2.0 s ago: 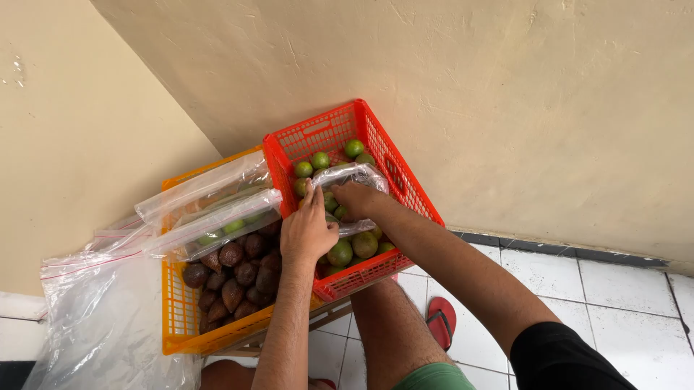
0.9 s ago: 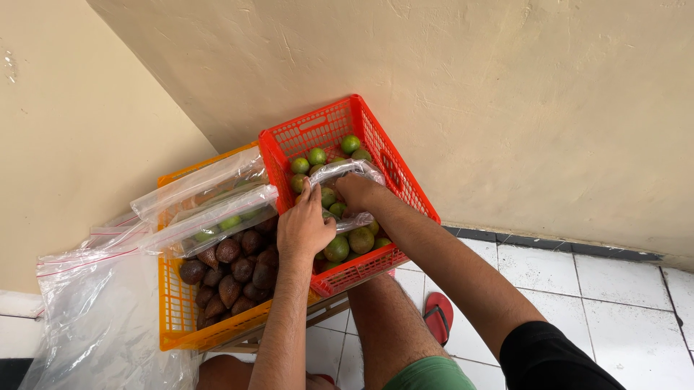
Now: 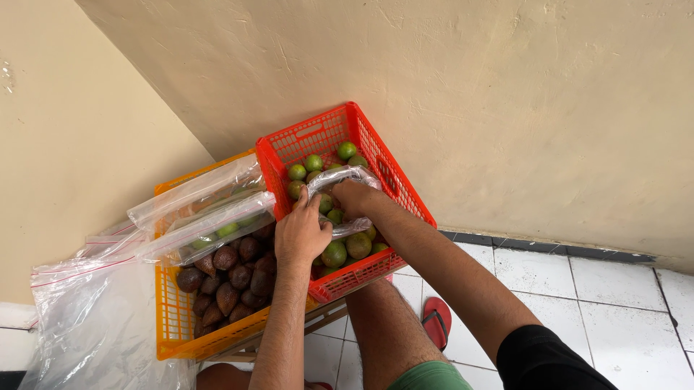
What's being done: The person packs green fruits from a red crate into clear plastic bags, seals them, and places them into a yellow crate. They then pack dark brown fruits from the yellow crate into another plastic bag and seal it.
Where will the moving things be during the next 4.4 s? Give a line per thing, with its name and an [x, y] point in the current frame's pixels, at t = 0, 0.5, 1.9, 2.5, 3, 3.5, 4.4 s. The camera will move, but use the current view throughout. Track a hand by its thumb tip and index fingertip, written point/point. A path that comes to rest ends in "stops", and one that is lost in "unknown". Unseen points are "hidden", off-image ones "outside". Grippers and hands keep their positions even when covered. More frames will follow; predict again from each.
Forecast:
left hand: [324, 226]/[319, 198] [326, 228]/[317, 197] [318, 216]/[311, 192] [317, 216]/[307, 185] [317, 216]/[308, 185] [316, 216]/[306, 183] [311, 217]/[301, 176]
right hand: [345, 223]/[342, 210] [343, 221]/[342, 210] [346, 208]/[329, 180] [347, 198]/[327, 178] [346, 198]/[331, 177] [343, 199]/[328, 178] [336, 199]/[326, 180]

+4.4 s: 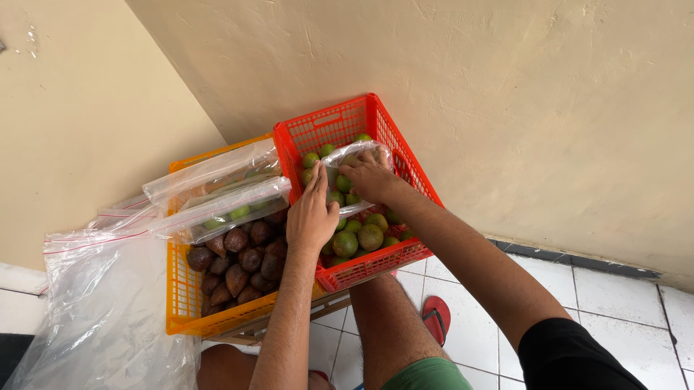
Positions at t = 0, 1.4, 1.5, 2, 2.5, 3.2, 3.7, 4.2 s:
clear zip bag of green fruits: [352, 180] [314, 168] [311, 167] [313, 157] [330, 165] [353, 180] stops
left hand: [329, 207]/[322, 165] [269, 197]/[247, 146] [269, 203]/[245, 149] [266, 186]/[247, 138] [287, 186]/[273, 139] [331, 203]/[315, 161] [335, 197]/[337, 181] [329, 195]/[332, 182]
right hand: [351, 192]/[343, 172] [357, 147]/[350, 137] [353, 144]/[347, 134] [354, 135]/[347, 127] [376, 158]/[352, 142] [380, 161]/[368, 153] [397, 211]/[402, 203] [401, 220]/[390, 201]

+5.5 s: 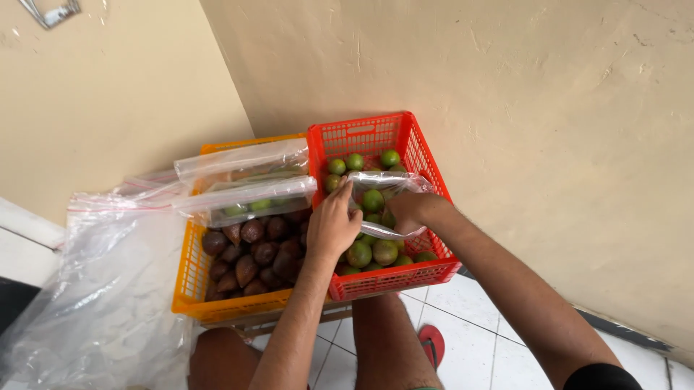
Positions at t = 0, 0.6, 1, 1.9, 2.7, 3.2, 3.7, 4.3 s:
left hand: [355, 214]/[351, 183] [361, 218]/[358, 179] [365, 218]/[360, 178] [370, 229]/[374, 184] [369, 224]/[368, 186] [365, 224]/[358, 183] [364, 222]/[355, 180] [361, 220]/[356, 176]
right hand: [400, 236]/[398, 225] [387, 214]/[381, 190] [385, 223]/[385, 204] [398, 216]/[406, 204] [424, 234]/[417, 217] [423, 243]/[410, 215] [387, 206]/[380, 183] [397, 208]/[385, 184]

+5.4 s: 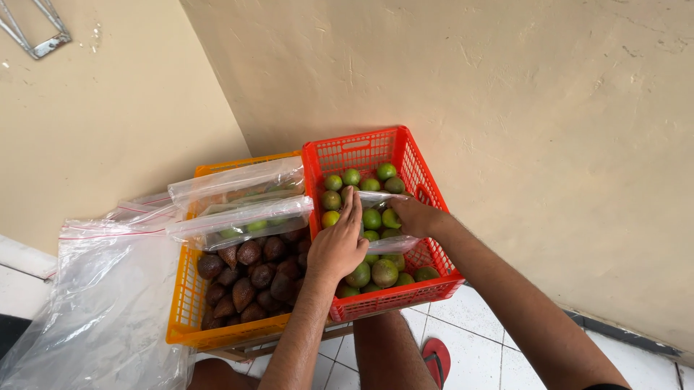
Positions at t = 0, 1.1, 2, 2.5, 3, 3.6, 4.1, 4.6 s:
clear zip bag of green fruits: [381, 222] [368, 207] [221, 284] [222, 273] [217, 275] [206, 264] [184, 280] [182, 269]
yellowish green citrus fruit: [391, 218] [390, 203] [246, 276] [240, 259] [233, 263] [222, 268] [207, 285] [216, 257]
left hand: [359, 241]/[357, 193] [317, 200]/[316, 197] [158, 263]/[176, 271] [144, 299]/[145, 293] [130, 287]/[130, 281] [150, 270]/[146, 270] [110, 276]/[126, 261] [86, 265]/[94, 264]
right hand: [397, 228]/[390, 210] [403, 182]/[400, 166] [230, 232]/[257, 230] [279, 235]/[264, 220] [278, 227]/[264, 219] [238, 242]/[239, 207] [234, 246]/[223, 223] [227, 235]/[225, 212]

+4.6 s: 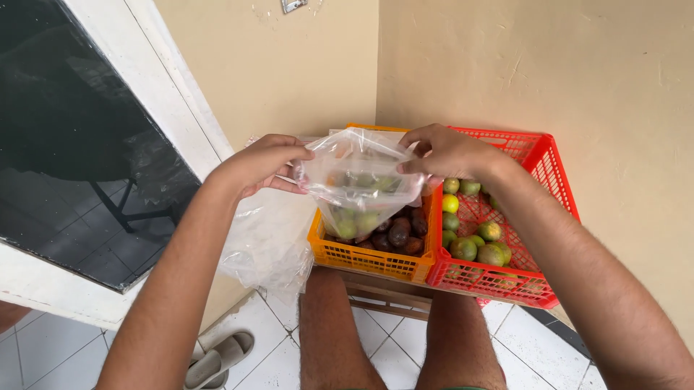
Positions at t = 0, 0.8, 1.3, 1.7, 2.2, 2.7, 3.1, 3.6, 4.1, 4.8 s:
yellowish green citrus fruit: [386, 184] [371, 201] [371, 204] [370, 203] [369, 208] [370, 206] [372, 205] [372, 210] [369, 207] [367, 202]
left hand: [311, 157]/[310, 160] [293, 155]/[296, 156] [268, 160]/[273, 157] [305, 151]/[305, 141] [284, 147]/[275, 151] [288, 148]/[275, 135] [280, 155]/[272, 156] [259, 169]/[264, 166] [251, 174]/[266, 166] [270, 160]/[267, 161]
right hand: [400, 170]/[397, 155] [401, 162]/[385, 146] [429, 149]/[408, 137] [405, 136]/[400, 125] [414, 148]/[402, 137] [418, 135]/[401, 118] [448, 124]/[429, 111] [448, 157]/[413, 149] [450, 159]/[443, 142] [432, 127]/[447, 109]

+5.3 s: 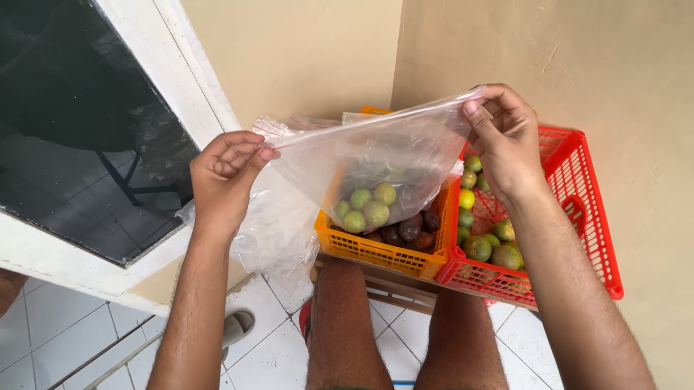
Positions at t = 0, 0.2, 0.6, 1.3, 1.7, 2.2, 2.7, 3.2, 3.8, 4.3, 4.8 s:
clear zip bag of green fruits: [373, 165] [373, 164] [375, 170] [382, 184] [385, 185] [380, 187] [378, 188] [379, 191] [371, 191] [372, 195] [377, 193]
left hand: [270, 150]/[260, 138] [271, 154]/[259, 144] [285, 167]/[262, 152] [308, 178]/[288, 172] [306, 176]/[300, 168] [293, 177]/[297, 173] [299, 178]/[295, 168] [298, 179]/[300, 174] [291, 176]/[295, 173] [321, 177]/[326, 173] [316, 172]/[326, 171]
right hand: [468, 104]/[470, 98] [471, 99]/[473, 99] [461, 109]/[482, 75] [318, 176]/[304, 165] [320, 174]/[315, 155] [305, 172]/[304, 166] [317, 169]/[322, 167] [308, 174]/[310, 170] [330, 166]/[335, 163] [349, 170]/[352, 163] [389, 161]/[391, 162]

